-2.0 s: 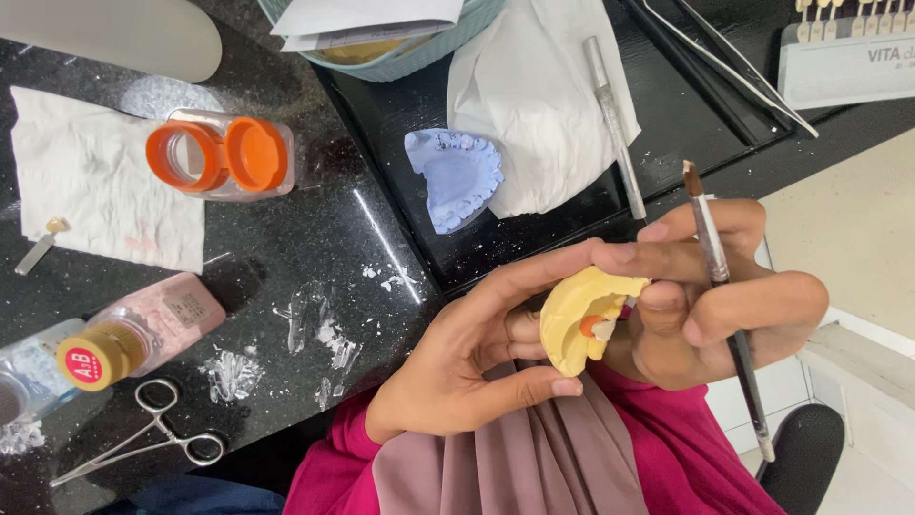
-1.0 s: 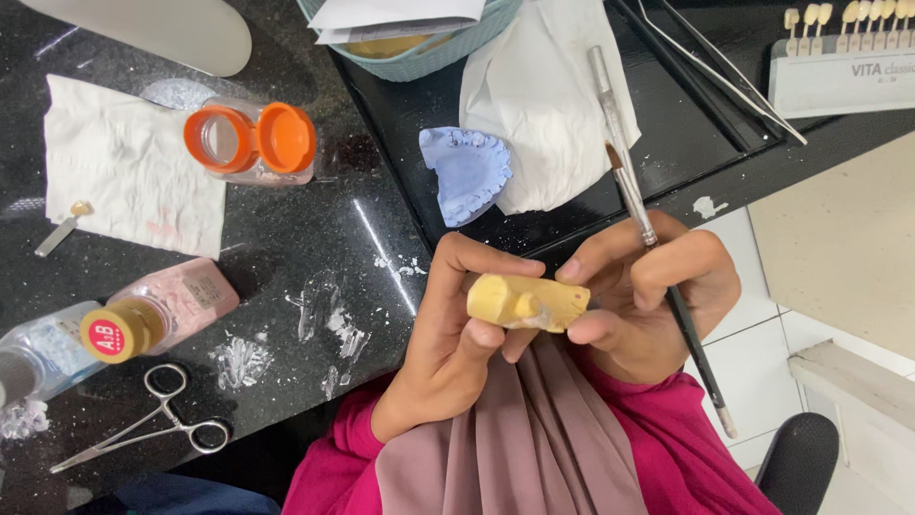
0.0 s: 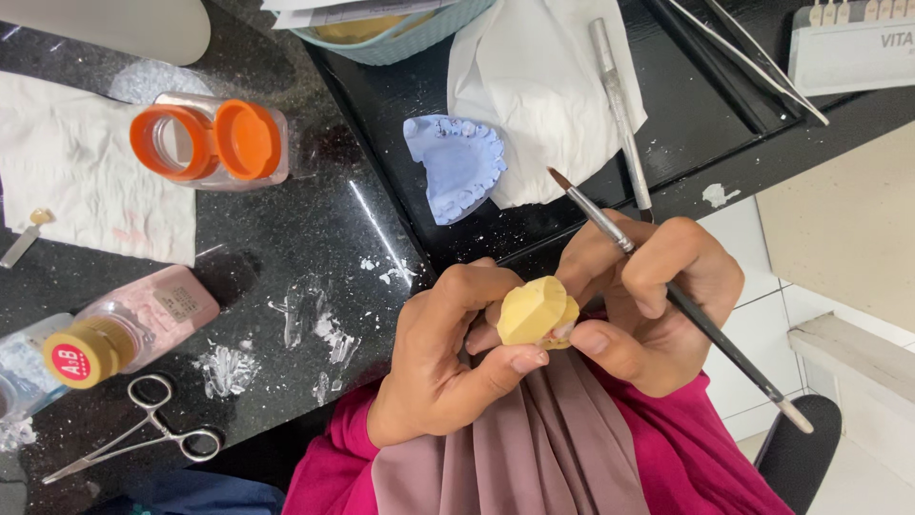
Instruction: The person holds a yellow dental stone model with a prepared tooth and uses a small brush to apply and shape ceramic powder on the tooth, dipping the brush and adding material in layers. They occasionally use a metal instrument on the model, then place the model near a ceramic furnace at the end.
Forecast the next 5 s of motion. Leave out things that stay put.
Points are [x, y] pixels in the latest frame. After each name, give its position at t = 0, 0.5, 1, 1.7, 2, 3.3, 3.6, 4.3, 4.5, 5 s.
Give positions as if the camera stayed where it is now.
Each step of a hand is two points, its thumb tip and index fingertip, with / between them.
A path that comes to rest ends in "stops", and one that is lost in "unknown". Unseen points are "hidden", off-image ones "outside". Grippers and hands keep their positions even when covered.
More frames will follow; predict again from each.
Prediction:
right hand: [578, 324]/[647, 298] [579, 329]/[646, 300] [577, 325]/[645, 301] [581, 326]/[645, 299] [579, 326]/[643, 299] [578, 328]/[643, 299] [577, 331]/[641, 304] [574, 330]/[637, 303] [572, 331]/[636, 299] [610, 352]/[673, 297]

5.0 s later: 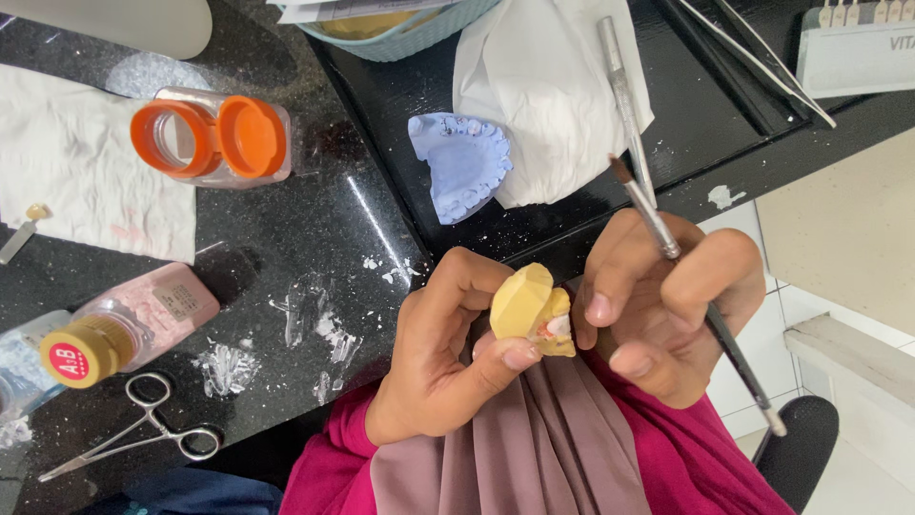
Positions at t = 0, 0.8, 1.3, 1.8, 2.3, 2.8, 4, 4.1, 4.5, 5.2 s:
yellow dental stone model: [532, 308] [523, 310] [515, 313] [502, 328] [525, 351] [525, 319] [576, 284] [585, 288] [585, 310] [545, 301]
small black-handled brush: [699, 295] [677, 300] [667, 302] [626, 274] [660, 288] [682, 316] [736, 249] [740, 249] [707, 246] [697, 312]
left hand: [529, 345]/[518, 294] [525, 364]/[499, 305] [527, 379]/[482, 314] [546, 402]/[468, 333] [564, 408]/[501, 295] [555, 371]/[494, 279] [532, 348]/[509, 279] [530, 355]/[517, 281] [587, 406]/[563, 233] [575, 348]/[516, 251]
right hand: [613, 353]/[676, 298] [546, 371]/[656, 302] [535, 377]/[645, 303] [539, 355]/[608, 278] [541, 362]/[647, 303] [522, 332]/[648, 322] [636, 284]/[722, 244] [647, 283]/[730, 245] [645, 280]/[692, 252] [596, 359]/[664, 302]

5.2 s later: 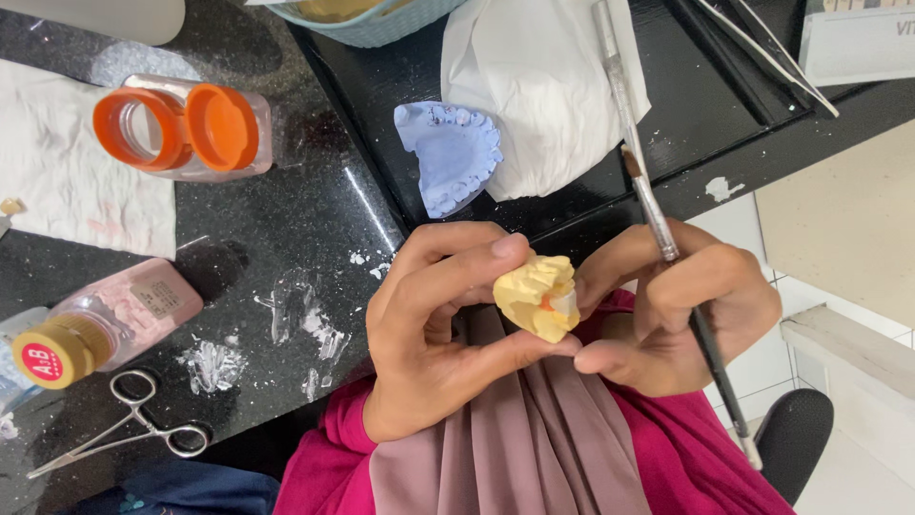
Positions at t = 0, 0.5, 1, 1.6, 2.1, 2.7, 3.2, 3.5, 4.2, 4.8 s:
yellow dental stone model: [538, 296] [546, 290] [564, 284] [572, 276] [571, 276] [573, 275] [575, 275] [574, 275] [574, 274] [550, 284]
small black-handled brush: [692, 308] [705, 289] [698, 285] [698, 286] [699, 285] [699, 286] [702, 287] [700, 286] [698, 285] [743, 301]
left hand: [568, 343]/[508, 245] [573, 318]/[536, 259] [569, 303]/[574, 269] [564, 294]/[586, 274] unknown
right hand: [589, 355]/[659, 297] [616, 293]/[675, 272] [603, 285]/[669, 266] [604, 296]/[669, 268] [606, 293]/[671, 267] [604, 290]/[668, 269] [604, 291]/[670, 268] [607, 290]/[671, 268] [603, 289]/[667, 269] [740, 373]/[722, 312]

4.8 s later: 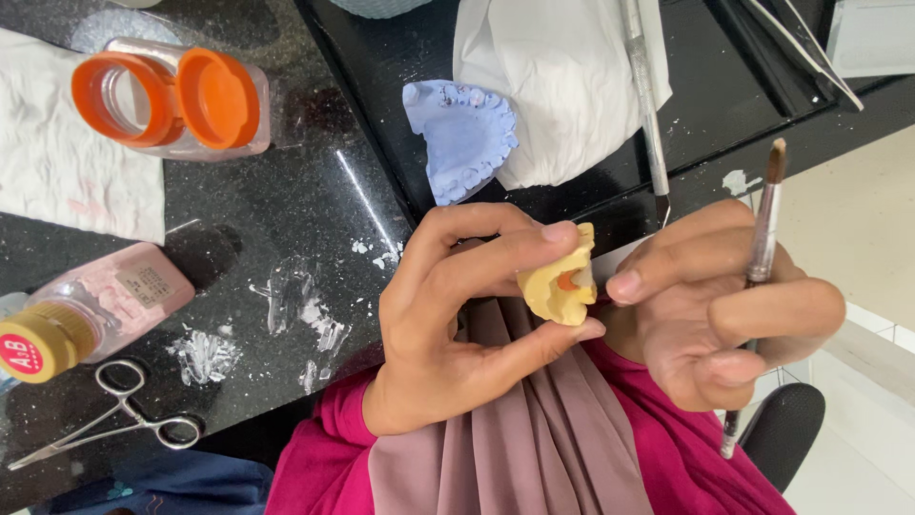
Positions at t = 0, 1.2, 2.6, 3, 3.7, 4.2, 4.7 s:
yellow dental stone model: [558, 278] [550, 276] [553, 335] [526, 340] [506, 335] [497, 341] [498, 341]
small black-handled brush: [753, 298] [743, 305] [694, 270] [710, 248] [760, 342] [741, 367] [733, 371]
left hand: [593, 323]/[548, 224] [581, 342]/[520, 217] [563, 427]/[557, 289] [556, 414]/[540, 303] [506, 393]/[542, 291] [473, 387]/[543, 326] [480, 387]/[544, 325]
right hand: [749, 371]/[729, 308] [682, 366]/[715, 311] [602, 342]/[679, 293] [662, 318]/[683, 263] [692, 341]/[756, 329] [669, 372]/[684, 343] [651, 373]/[676, 340]

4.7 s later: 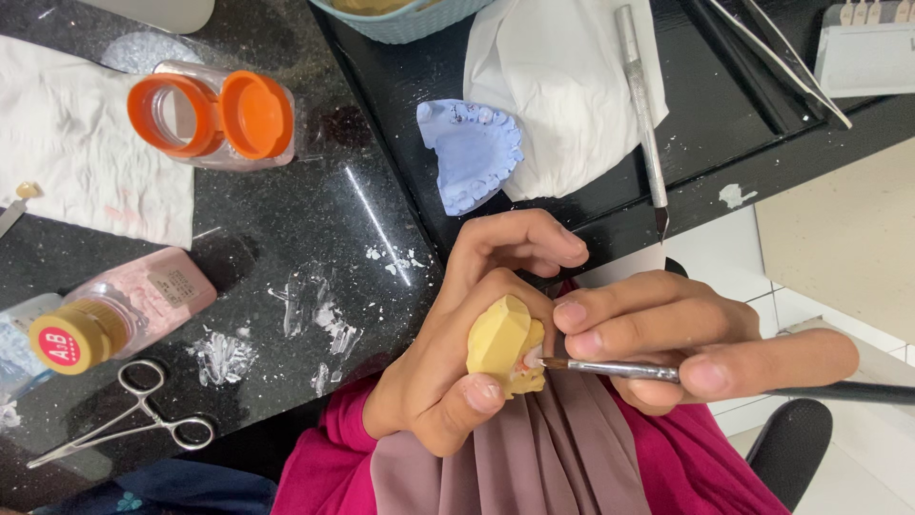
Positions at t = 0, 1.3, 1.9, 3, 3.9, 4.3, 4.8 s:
yellow dental stone model: [505, 345] [500, 346] [494, 342] [544, 324] [548, 335] [543, 362] [548, 363]
small black-handled brush: [736, 379] [740, 374] [749, 349] [824, 369] [687, 357] [688, 377] [691, 380]
left hand: [488, 385]/[550, 331] [482, 382]/[543, 333] [475, 375]/[535, 333] [565, 395]/[571, 299] [565, 409]/[566, 313] [549, 436]/[558, 339] [544, 433]/[564, 337]
right hand: [656, 381]/[680, 349] [635, 365]/[654, 354] [651, 343]/[722, 327] [756, 335]/[793, 320] [582, 316]/[659, 333] [571, 349]/[652, 353] [577, 358]/[655, 359]

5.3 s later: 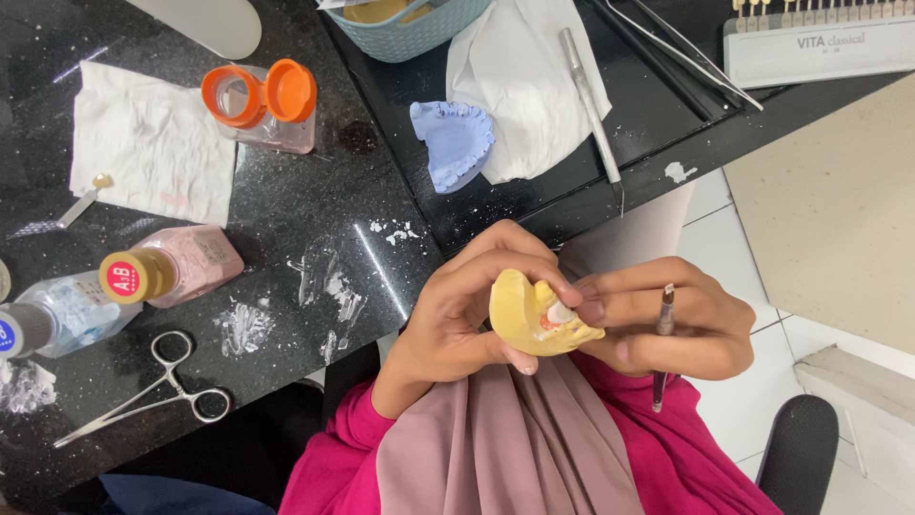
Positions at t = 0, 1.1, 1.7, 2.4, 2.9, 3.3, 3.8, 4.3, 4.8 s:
yellow dental stone model: [539, 316] [528, 334] [502, 328] [506, 324] [564, 391] [552, 390] [538, 388] [542, 390] [442, 350]
small black-handled brush: [663, 346] [657, 261] [668, 264] [666, 296] [671, 282] [688, 285] [666, 300] [664, 297] [730, 237]
left hand: [537, 376]/[554, 294] [536, 404]/[537, 296] [514, 397]/[512, 287] [528, 384]/[518, 291] [547, 451]/[581, 366] [543, 449]/[575, 355] [533, 445]/[558, 355] [532, 446]/[558, 358] [439, 413]/[450, 314]
right hand: [559, 330]/[625, 330] [695, 262]/[617, 241] [698, 266]/[629, 246] [630, 274]/[674, 258] [659, 291]/[657, 242] [663, 299]/[676, 250] [602, 285]/[652, 270] [619, 270]/[665, 275] [704, 228]/[677, 191]

